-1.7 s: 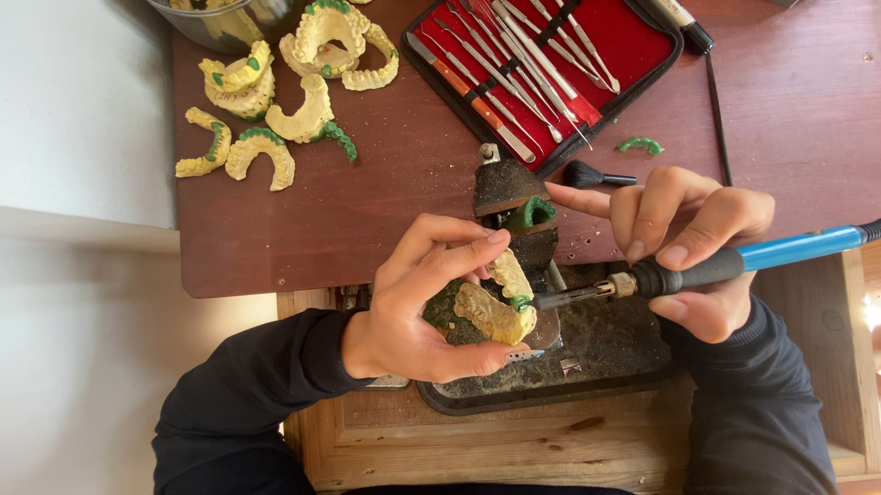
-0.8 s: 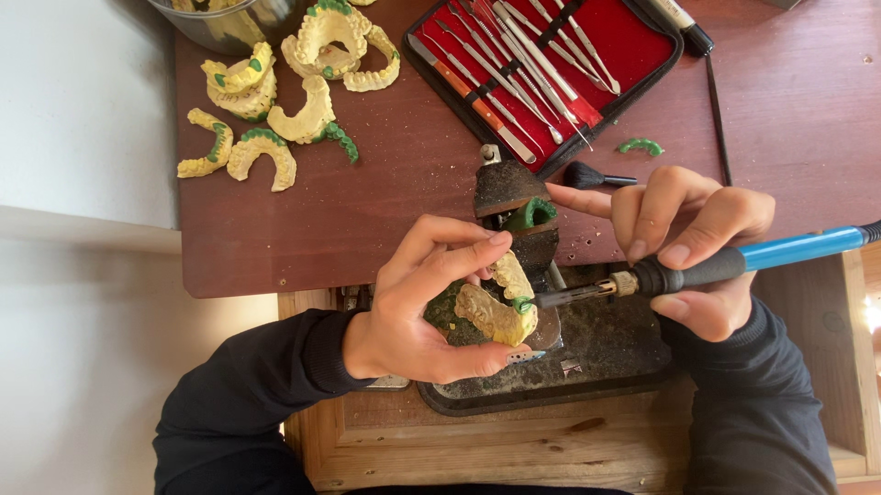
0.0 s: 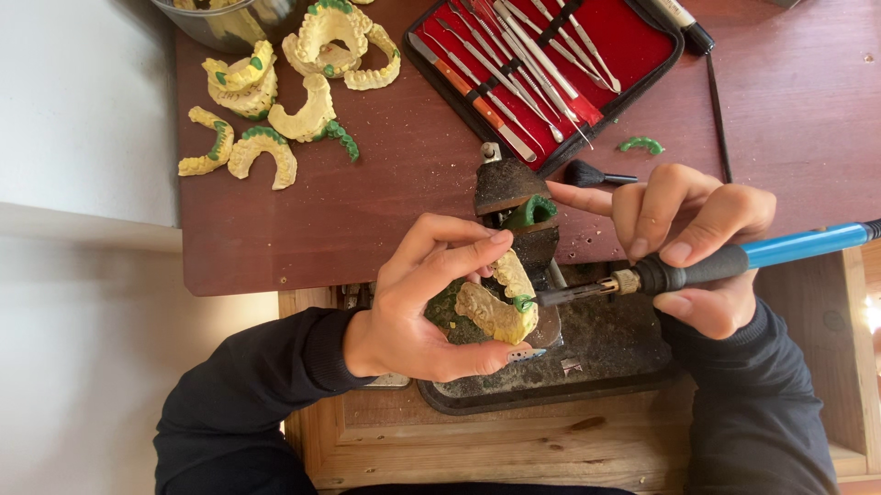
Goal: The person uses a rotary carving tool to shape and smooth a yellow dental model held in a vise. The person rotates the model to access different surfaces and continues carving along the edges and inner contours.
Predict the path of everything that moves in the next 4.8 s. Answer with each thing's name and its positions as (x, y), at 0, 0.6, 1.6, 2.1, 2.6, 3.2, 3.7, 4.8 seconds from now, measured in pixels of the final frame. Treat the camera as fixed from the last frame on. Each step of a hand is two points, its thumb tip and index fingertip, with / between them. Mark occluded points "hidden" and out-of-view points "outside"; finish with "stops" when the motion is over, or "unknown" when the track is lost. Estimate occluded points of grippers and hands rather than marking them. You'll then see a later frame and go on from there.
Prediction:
blue-handled electric carving tool: (710, 265) (713, 261) (725, 176) (731, 177) (702, 269) stops
left hand: (515, 349)/(500, 242) (515, 349)/(502, 245) (509, 316)/(494, 250) (502, 318)/(496, 251) stops
right hand: (670, 297)/(684, 263) (672, 294)/(687, 256) (676, 192)/(696, 167) (687, 192)/(703, 166) (662, 304)/(674, 269) (651, 302)/(669, 272) stops

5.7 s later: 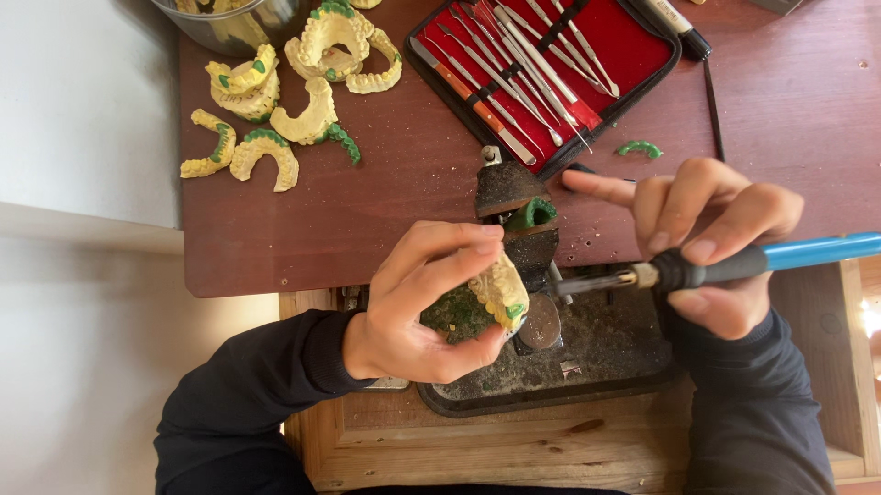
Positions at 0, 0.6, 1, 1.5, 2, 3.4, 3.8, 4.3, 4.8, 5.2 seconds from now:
yellow dental model with green wax tooth: (500, 290) (483, 283) (486, 282) (490, 289) (491, 291) (493, 290) (494, 291) (494, 291) (492, 290) (479, 293)
blue-handled electric carving tool: (728, 265) (727, 185) (719, 184) (729, 182) (690, 267) (689, 267) (691, 267) (688, 266) (689, 266) (729, 238)
left hand: (504, 316)/(490, 253) (504, 316)/(469, 255) (509, 305)/(470, 272) (503, 303)/(473, 285) (502, 302)/(481, 290) (503, 302)/(481, 295) (504, 303)/(480, 294) (502, 302)/(481, 292) (504, 304)/(483, 292) (501, 316)/(460, 278)
right hand: (685, 295)/(705, 264) (679, 199)/(700, 171) (672, 200)/(693, 172) (683, 198)/(701, 170) (649, 300)/(663, 265) (647, 299)/(660, 268) (646, 299)/(660, 270) (642, 297)/(660, 267) (643, 298)/(658, 269) (681, 262)/(708, 231)

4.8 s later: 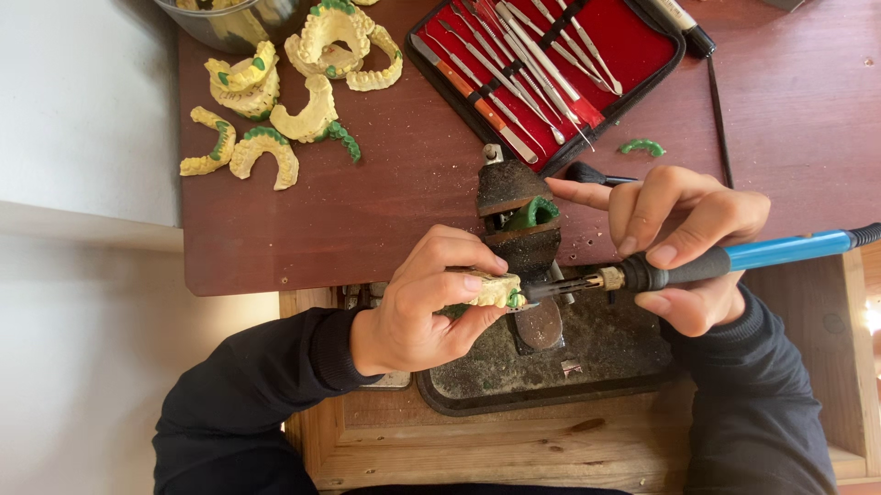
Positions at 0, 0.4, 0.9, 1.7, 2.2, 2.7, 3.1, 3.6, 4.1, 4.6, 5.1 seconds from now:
yellow dental model with green wax tooth: (494, 290) (481, 294) (473, 304) (482, 291) (490, 290) (501, 291) stops
blue-handled electric carving tool: (694, 267) (735, 238) (759, 178) (726, 180) (728, 180) (725, 180) (734, 179) (711, 267) (702, 271) stops
left hand: (506, 304)/(485, 292) (504, 316)/(462, 278) (504, 333)/(450, 288) (511, 321)/(469, 264) (501, 317)/(489, 252) (517, 333)/(492, 249) stops
right hand: (648, 299)/(662, 269) (686, 262)/(714, 231) (720, 192)/(736, 159) (682, 189)/(694, 164) (683, 189)/(693, 168) (679, 190)/(691, 169) (693, 192)/(702, 168) (671, 300)/(681, 263) (658, 301)/(669, 268) stops

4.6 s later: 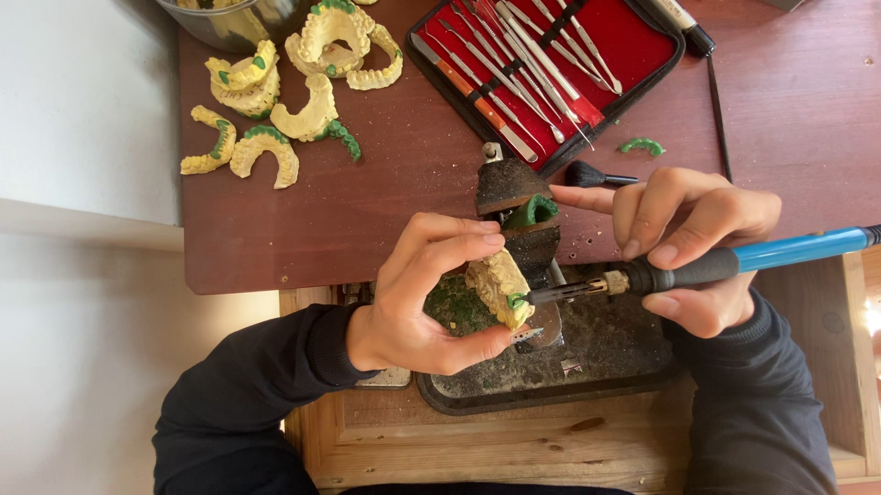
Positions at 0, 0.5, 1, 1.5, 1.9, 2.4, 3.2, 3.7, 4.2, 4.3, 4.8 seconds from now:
blue-handled electric carving tool: (701, 268) (702, 268) (704, 266) (752, 208) (730, 178) (727, 179) (738, 191) (705, 242) stops
right hand: (656, 300)/(667, 266) (657, 302)/(669, 268) (659, 298)/(670, 264) (696, 226)/(718, 198) (684, 193)/(698, 168) (678, 192)/(695, 169) (696, 207)/(706, 178) (665, 274)/(672, 239) stops

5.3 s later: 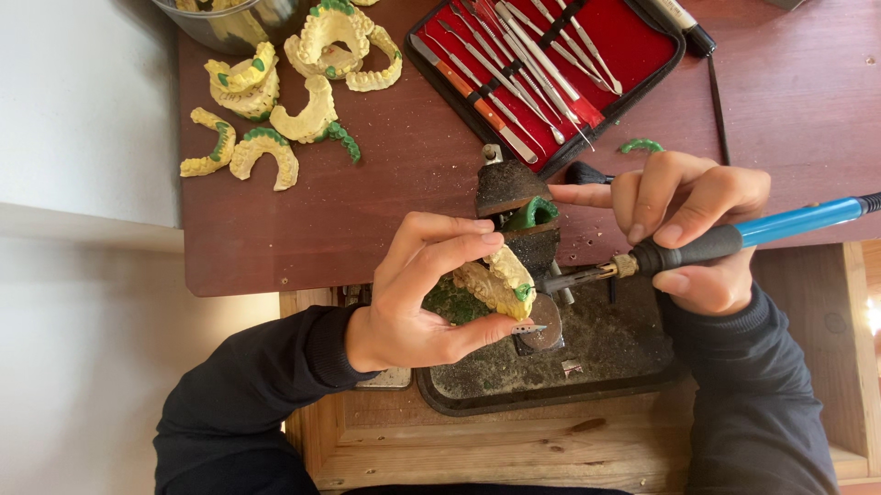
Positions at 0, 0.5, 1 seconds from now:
blue-handled electric carving tool: (708, 243) (746, 210) (728, 180)
right hand: (665, 276)/(674, 245) (700, 230)/(719, 200) (680, 196)/(697, 169)

